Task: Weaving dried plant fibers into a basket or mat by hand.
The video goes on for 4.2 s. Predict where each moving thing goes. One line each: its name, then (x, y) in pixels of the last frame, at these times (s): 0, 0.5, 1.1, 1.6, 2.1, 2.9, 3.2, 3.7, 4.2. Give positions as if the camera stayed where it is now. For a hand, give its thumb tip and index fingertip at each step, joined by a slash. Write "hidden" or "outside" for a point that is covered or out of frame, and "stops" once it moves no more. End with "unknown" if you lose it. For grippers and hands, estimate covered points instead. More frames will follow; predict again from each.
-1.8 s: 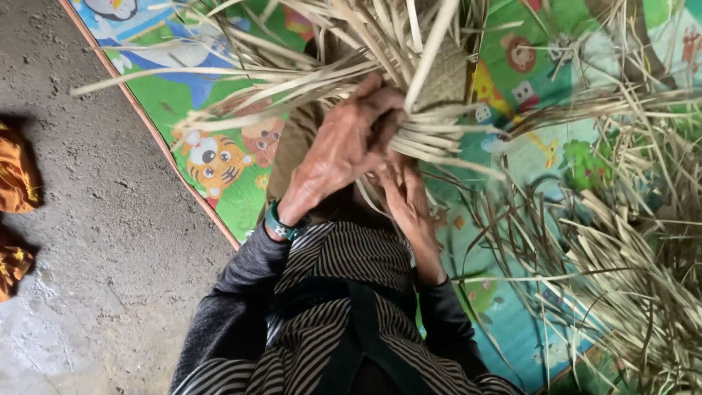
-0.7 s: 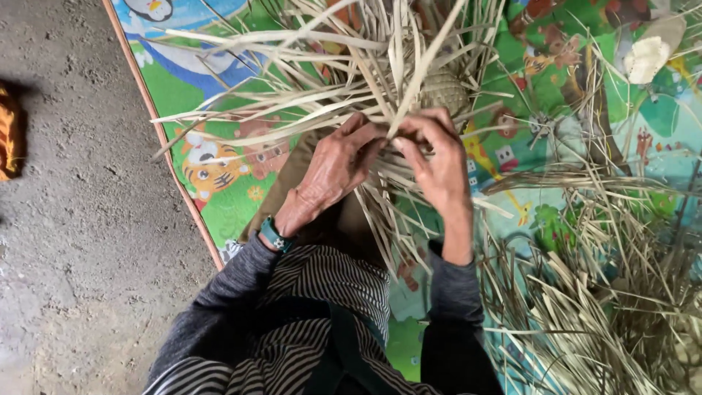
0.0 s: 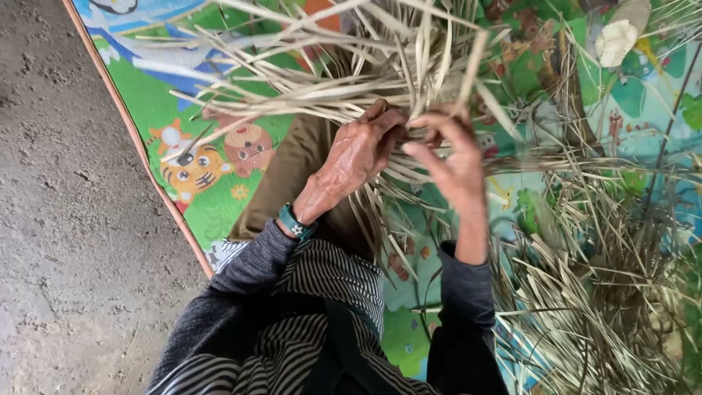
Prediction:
partly woven straw basket with loose strands: (428, 86) (427, 91) (426, 111) (426, 116) (426, 103) (410, 103) (414, 109) (414, 113) (417, 97)
left hand: (400, 130)/(407, 124) (398, 142)/(400, 130) (348, 111)/(343, 91) (360, 85)/(353, 49) (286, 96)/(260, 55) (376, 143)/(386, 142) (372, 138)/(381, 140) (376, 139)/(378, 140) (380, 141)/(381, 138)
right hand: (410, 145)/(419, 123) (400, 128)/(403, 123) (412, 146)/(407, 150) (401, 157)/(393, 156) (407, 136)/(400, 136) (399, 134)/(393, 129) (377, 164)/(373, 158) (473, 88)/(476, 57) (410, 137)/(386, 108)

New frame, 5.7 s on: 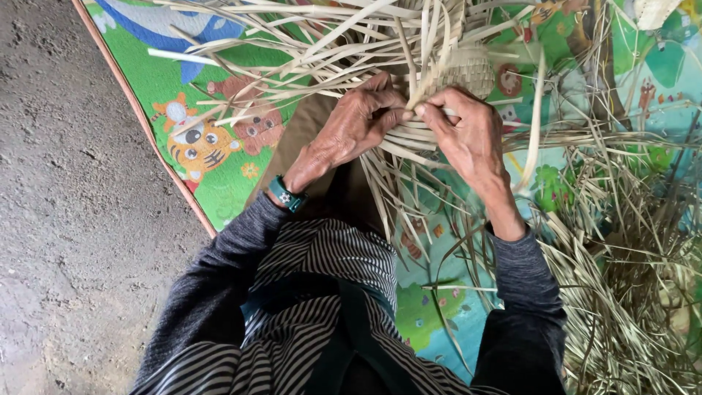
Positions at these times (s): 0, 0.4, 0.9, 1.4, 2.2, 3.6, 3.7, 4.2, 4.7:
partly woven straw basket with loose strands: (441, 72) (440, 77) (443, 60) (440, 55) (444, 68) (439, 63) (438, 63) (445, 69) (438, 69)
left hand: (409, 116)/(402, 120) (399, 100)/(397, 114) (399, 108)/(410, 95) (409, 119)/(403, 117) (405, 110)/(413, 100) (406, 121)/(405, 111) (410, 121)/(409, 109) (411, 113)/(407, 100) (411, 93)/(382, 113)
right hand: (425, 108)/(424, 112) (472, 97)/(474, 101) (404, 106)/(407, 84) (402, 90)/(417, 94) outside/(684, 228) (436, 86)/(431, 87) (436, 89)/(434, 91) (441, 103)/(442, 107) (514, 84)/(509, 93)

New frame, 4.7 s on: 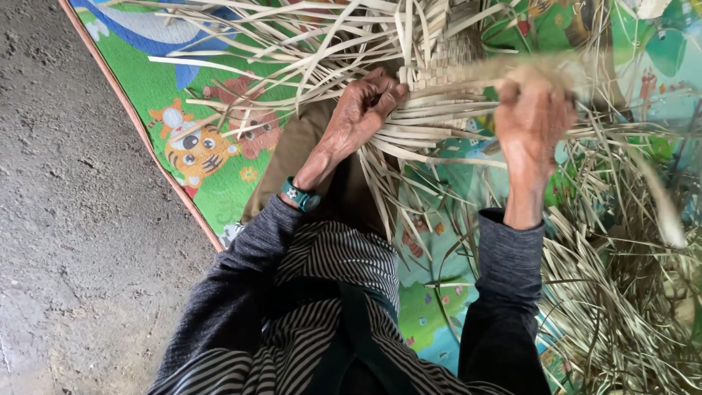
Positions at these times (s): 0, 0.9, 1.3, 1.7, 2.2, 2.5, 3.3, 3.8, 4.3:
partly woven straw basket with loose strands: (433, 66) (445, 46) (450, 31) (452, 39) (426, 22) (435, 24) (463, 41) (457, 65) (455, 73)
left hand: (406, 92)/(378, 113) (405, 106)/(401, 109) (413, 111)/(414, 112) (408, 80)/(415, 85) (397, 88)/(397, 92) (408, 92)/(407, 95) (417, 88)/(408, 94) (421, 95)/(408, 108) (416, 98)/(412, 92)
right hand: (512, 79)/(507, 88) (409, 79)/(422, 87) (427, 58)/(433, 71) (432, 134)/(424, 133) (441, 71)/(430, 63) (443, 79)/(442, 72) (475, 66)/(466, 59) (502, 84)/(498, 65) (539, 105)/(535, 68)

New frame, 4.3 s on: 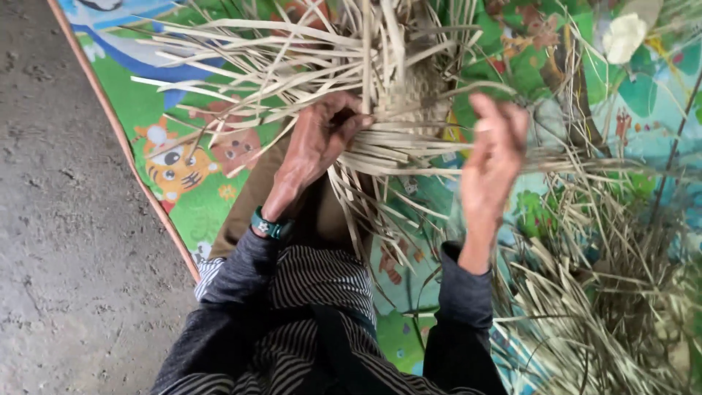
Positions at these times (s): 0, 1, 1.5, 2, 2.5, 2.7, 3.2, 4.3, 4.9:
partly woven straw basket with loose strands: (404, 97) (405, 93) (409, 96) (399, 90) (394, 77) (393, 79) (400, 86) (407, 95) (401, 70)
left hand: (368, 119)/(365, 113) (370, 123)/(366, 119) (373, 127)/(371, 122) (375, 132)/(371, 126) (375, 134)/(373, 117) (373, 136)/(367, 111) (374, 135)/(367, 122) (379, 127)/(374, 125) (375, 130)/(372, 128)
right hand: (487, 129)/(477, 95) (527, 70)/(574, 36) (486, 96)/(577, 80) (403, 106)/(384, 95) (392, 112)/(388, 112) (382, 116)/(381, 117) (389, 115)/(392, 117) (477, 117)/(476, 120) (380, 116)/(380, 118)

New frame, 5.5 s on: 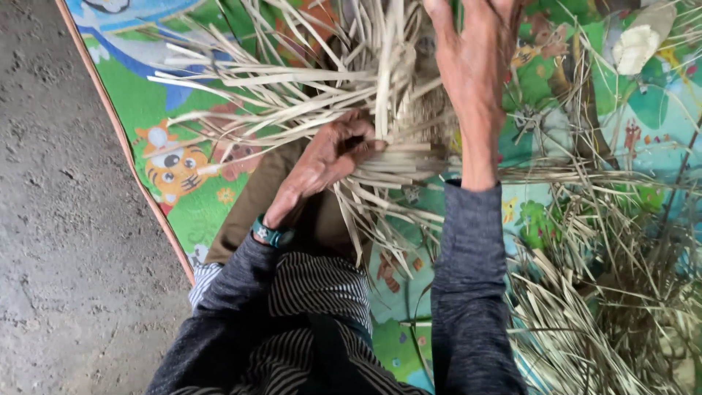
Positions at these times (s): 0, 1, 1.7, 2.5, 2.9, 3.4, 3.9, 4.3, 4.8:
partly woven straw basket with loose strands: (408, 108) (409, 94) (411, 96) (410, 90) (411, 88) (418, 93) (412, 108) (410, 94) (414, 98)
left hand: (385, 143)/(354, 149) (375, 142)/(374, 130) (372, 140)/(374, 135) (377, 133)/(376, 137) (375, 140)/(369, 148) (378, 140)/(366, 156) (372, 124)/(369, 144) (377, 136)/(361, 147) (386, 134)/(384, 126)

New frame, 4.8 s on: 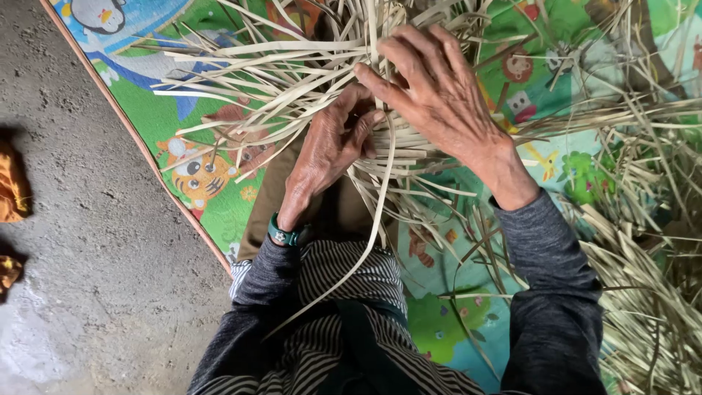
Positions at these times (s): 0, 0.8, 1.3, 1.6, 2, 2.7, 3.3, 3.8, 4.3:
left hand: (383, 113)/(381, 104) (382, 118)/(375, 118) (381, 120)/(388, 123) (379, 130)/(378, 123) (385, 122)/(387, 115) (381, 117)/(382, 113) (381, 103)/(377, 108) (380, 108)/(380, 105) (377, 103)/(385, 93)
right hand: (399, 67)/(362, 64) (397, 59)/(392, 49) (388, 98)/(375, 85) (407, 89)/(387, 82) (420, 95)/(424, 107) (435, 89)/(437, 102) (484, 72)/(489, 59) (390, 77)/(384, 70) (407, 127)/(396, 96)

